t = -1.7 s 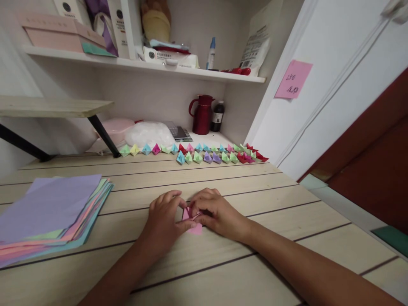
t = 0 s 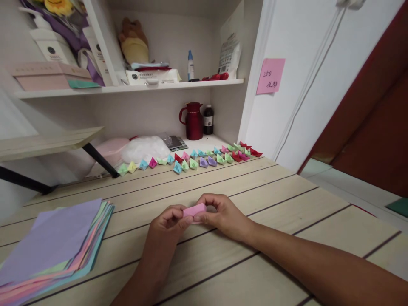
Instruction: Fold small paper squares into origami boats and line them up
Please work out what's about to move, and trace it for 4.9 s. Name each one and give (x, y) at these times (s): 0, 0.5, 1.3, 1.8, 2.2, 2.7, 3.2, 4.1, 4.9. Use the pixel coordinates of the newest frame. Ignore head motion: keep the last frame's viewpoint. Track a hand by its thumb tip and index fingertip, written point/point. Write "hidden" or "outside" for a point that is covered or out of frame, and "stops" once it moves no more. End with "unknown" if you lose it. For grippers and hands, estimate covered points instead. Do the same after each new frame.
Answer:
small pink folded paper: (194, 212) (183, 203) (192, 219) (191, 218) (191, 217) (191, 218) (192, 220) (192, 219) (189, 216)
left hand: (192, 218)/(187, 224) (180, 211)/(179, 215) (180, 221)/(184, 208) (184, 228)/(190, 226) (184, 219)/(183, 226) (182, 220)/(183, 217) (184, 221)/(193, 215) (185, 219)/(192, 219) (184, 216)/(191, 217)
right hand: (193, 220)/(197, 215) (196, 210)/(203, 196) (198, 216)/(199, 219) (200, 221)/(197, 220) (195, 214)/(198, 215) (197, 214)/(194, 212) (197, 218)/(194, 219) (192, 226)/(193, 216) (192, 222)/(189, 213)

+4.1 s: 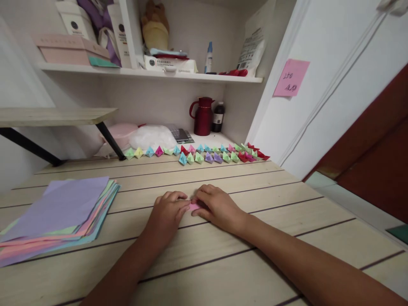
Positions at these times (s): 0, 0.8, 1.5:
right hand: (193, 213)/(194, 204) (193, 209)/(191, 201) (195, 203)/(192, 199)

